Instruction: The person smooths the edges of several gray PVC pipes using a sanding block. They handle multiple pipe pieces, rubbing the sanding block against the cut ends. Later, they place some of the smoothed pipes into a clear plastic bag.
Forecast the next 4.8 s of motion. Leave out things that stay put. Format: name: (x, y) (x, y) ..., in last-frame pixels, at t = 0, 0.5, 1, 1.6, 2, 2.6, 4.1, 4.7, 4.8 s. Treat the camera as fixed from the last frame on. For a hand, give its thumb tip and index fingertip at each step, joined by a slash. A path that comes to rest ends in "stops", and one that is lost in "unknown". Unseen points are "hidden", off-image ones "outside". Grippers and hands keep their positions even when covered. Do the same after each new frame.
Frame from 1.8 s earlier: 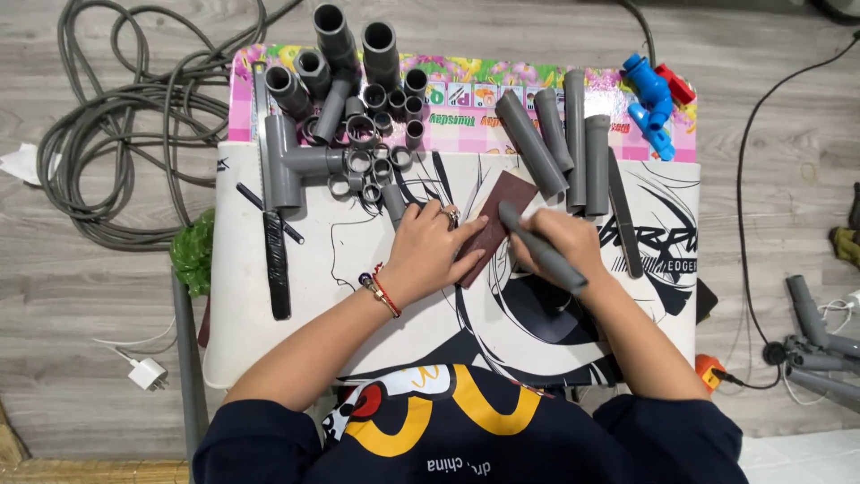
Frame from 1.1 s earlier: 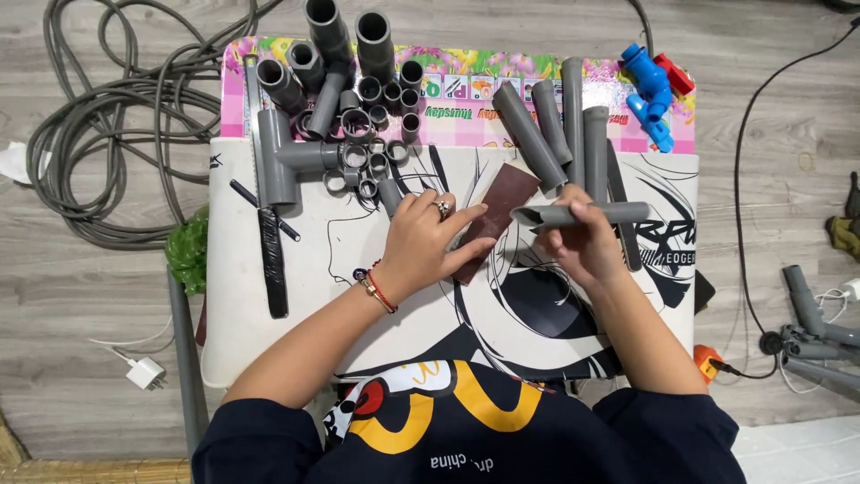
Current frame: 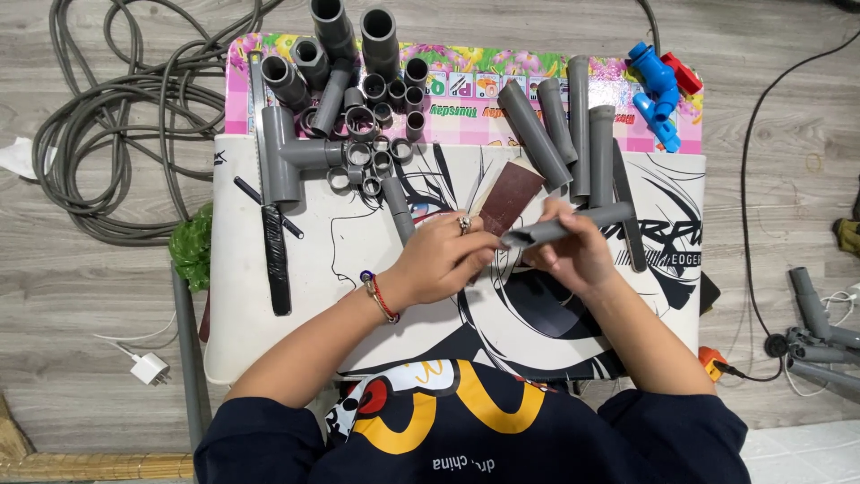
gray PVC pipe with angled end: (567, 226) (540, 237) (535, 249) (539, 245) (529, 236) (535, 245) (549, 239) (560, 231) (561, 236)
reddish-brown sandpaper strip: (504, 208) (496, 221) (496, 221) (493, 221) (490, 222) (491, 221) (493, 214) stops
left hand: (497, 253)/(498, 250) (491, 260)/(487, 206) (489, 261)/(488, 206) (485, 264)/(486, 208) (485, 264)/(483, 210) (490, 265)/(485, 205) (506, 264)/(497, 267) (490, 239)/(481, 244) (486, 237)/(476, 244)
right hand: (564, 215)/(543, 218) (514, 221)/(528, 216) (512, 229)/(524, 228) (512, 229)/(523, 224) (506, 211)/(519, 218) (513, 228)/(527, 220) (547, 228)/(520, 232) (556, 222)/(534, 225) (555, 229)/(532, 228)

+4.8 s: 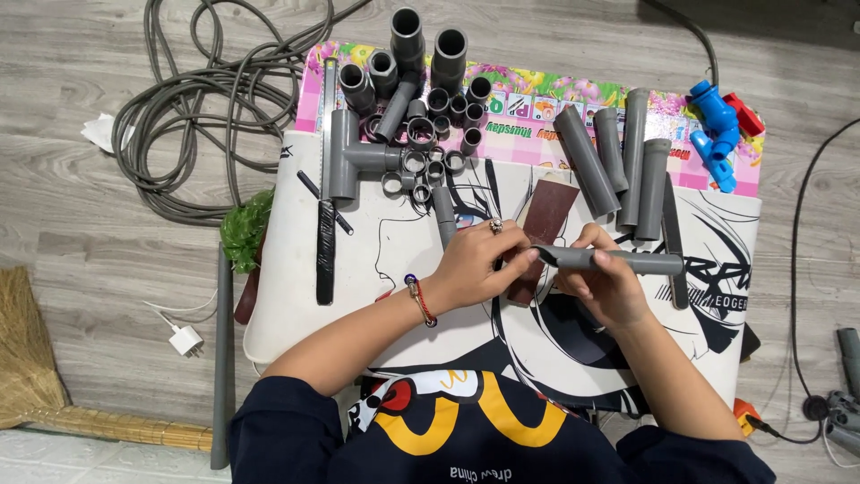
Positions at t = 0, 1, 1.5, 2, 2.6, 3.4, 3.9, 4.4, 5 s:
gray PVC pipe with angled end: (607, 261) (608, 278) (666, 248) (590, 279) (581, 282) (578, 264) (592, 258) (572, 263) (565, 264)
left hand: (534, 253)/(521, 259) (532, 271)/(532, 266) (545, 269)/(538, 258) (526, 293)/(539, 243) stops
right hand: (600, 254)/(576, 250) (572, 284)/(546, 265) (621, 236)/(600, 227) (554, 251)/(558, 236) (551, 244)/(562, 243) (544, 235)/(556, 231) (547, 237)/(561, 235) (541, 235)/(557, 228) (542, 225)/(557, 228)

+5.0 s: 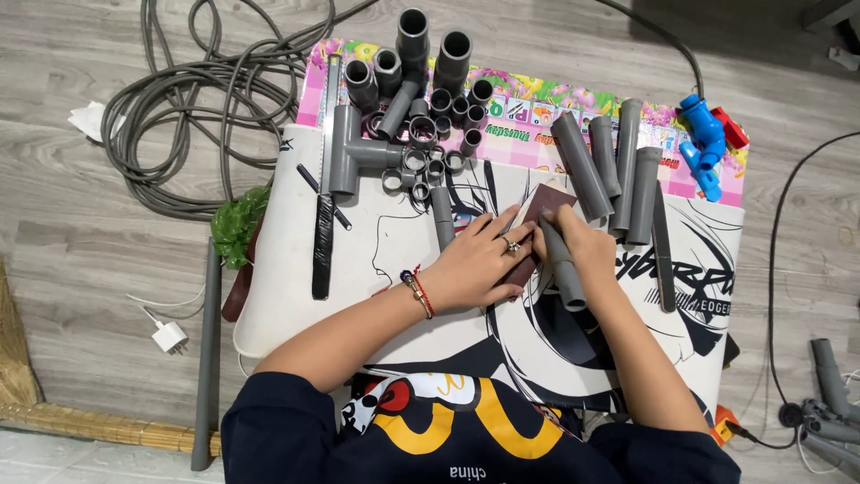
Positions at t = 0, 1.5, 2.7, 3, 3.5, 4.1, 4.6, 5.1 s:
gray PVC pipe with angled end: (560, 263) (604, 264) (600, 260) (595, 255) (546, 249) (607, 226) (550, 240) (554, 255)
left hand: (521, 291)/(531, 244) (548, 287)/(533, 257) (546, 285)/(531, 277) (538, 272)/(526, 270) (508, 240)/(515, 278) (482, 194)/(528, 235) (483, 196)/(550, 200) (509, 215)/(554, 219)
right hand: (539, 225)/(553, 228) (564, 260)/(538, 258) (574, 253)/(568, 264) (623, 225)/(600, 235) (582, 248)/(574, 244) (612, 260)/(577, 240) (567, 258)/(568, 223) (554, 265)/(554, 244)

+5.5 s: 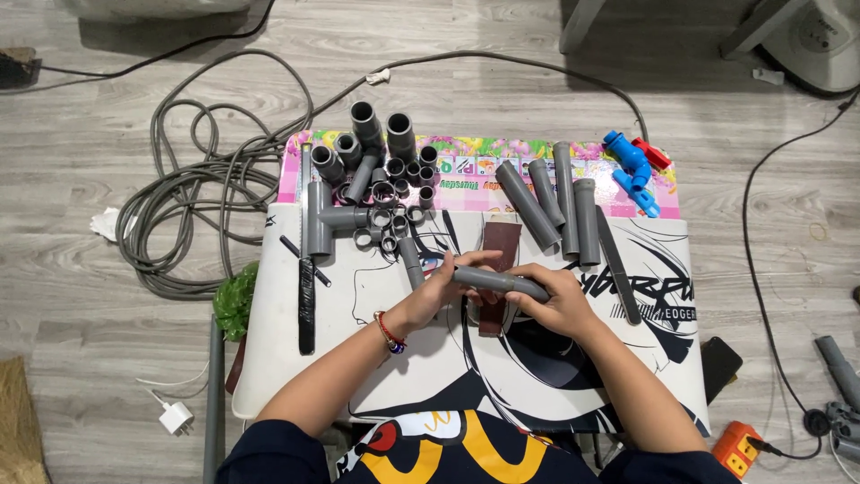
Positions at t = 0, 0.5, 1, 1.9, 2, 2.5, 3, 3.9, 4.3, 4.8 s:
gray PVC pipe with angled end: (500, 282) (503, 275) (509, 272) (558, 288) (559, 274) (530, 292) (530, 283) (572, 259) (529, 287) (543, 285)
left hand: (446, 249)/(499, 253) (468, 260)/(477, 271) (471, 259)/(468, 288) (491, 292)/(491, 295) (493, 293)/(496, 294) (490, 310)/(490, 269) (489, 310)/(490, 271) (499, 306)/(493, 267) (504, 318)/(488, 295) (499, 307)/(497, 313)
right hand: (506, 291)/(502, 275) (514, 286)/(515, 266) (524, 283)/(528, 257) (529, 289)/(521, 285) (542, 271)/(539, 284) (503, 280)/(515, 278) (502, 275)/(515, 266) (570, 246)/(554, 253) (522, 280)/(508, 284) (533, 281)/(515, 285)

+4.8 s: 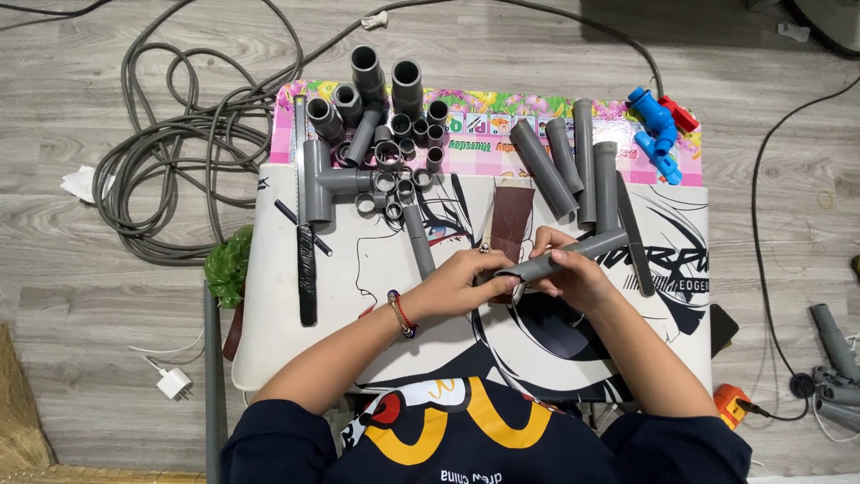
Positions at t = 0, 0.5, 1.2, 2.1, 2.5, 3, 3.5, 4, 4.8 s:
gray PVC pipe with angled end: (563, 257) (571, 256) (566, 240) (581, 269) (610, 241) (586, 267) (560, 295) (549, 307) (548, 308)
left hand: (517, 280)/(514, 286) (505, 270)/(500, 280) (495, 249)/(490, 275) (502, 265)/(501, 267) (493, 241)/(501, 251) (502, 254)/(504, 242) (500, 252)/(504, 240) (501, 252)/(499, 243) (503, 253)/(497, 245)
right hand: (551, 252)/(530, 255) (558, 253)/(540, 251) (557, 250)/(559, 269) (569, 270)/(542, 256) (606, 235)/(587, 234) (564, 266)/(555, 249) (530, 292)/(530, 274) (524, 297)/(524, 285) (520, 299)/(524, 288)

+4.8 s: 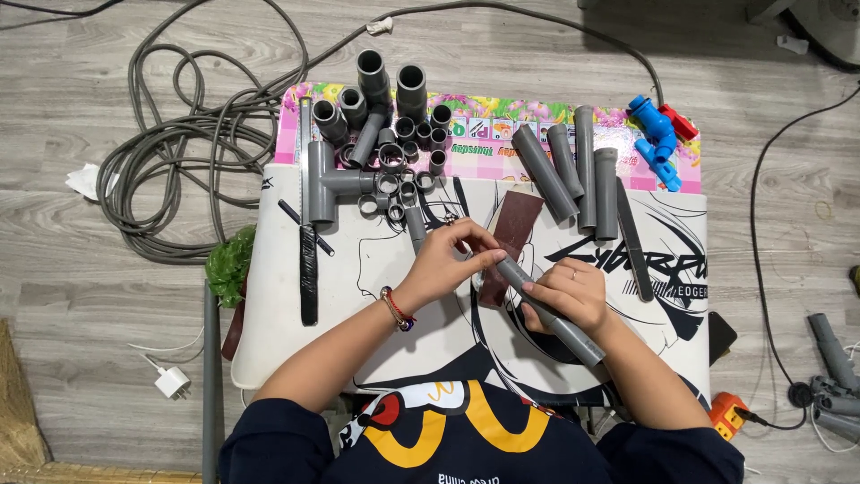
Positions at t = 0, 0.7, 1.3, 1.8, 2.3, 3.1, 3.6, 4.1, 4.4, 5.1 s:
gray PVC pipe with angled end: (548, 309) (546, 309) (544, 309) (542, 309) (541, 308) (541, 310) (545, 296) (572, 264) (569, 251) (578, 249)
left hand: (504, 255)/(499, 246) (504, 255)/(501, 245) (504, 253)/(499, 242) (500, 251)/(496, 240) (503, 249)/(499, 238) (502, 253)/(493, 245) (496, 244)/(480, 242) (457, 218)/(463, 199) (449, 198)/(458, 172) (450, 198)/(466, 183)
right hand: (521, 300)/(525, 289) (520, 299)/(523, 290) (518, 296)/(522, 288) (517, 296)/(520, 287) (516, 294)/(520, 287) (516, 298)/(517, 287) (521, 288)/(522, 276) (548, 263)/(554, 247) (549, 253)/(549, 240) (562, 251)/(559, 230)

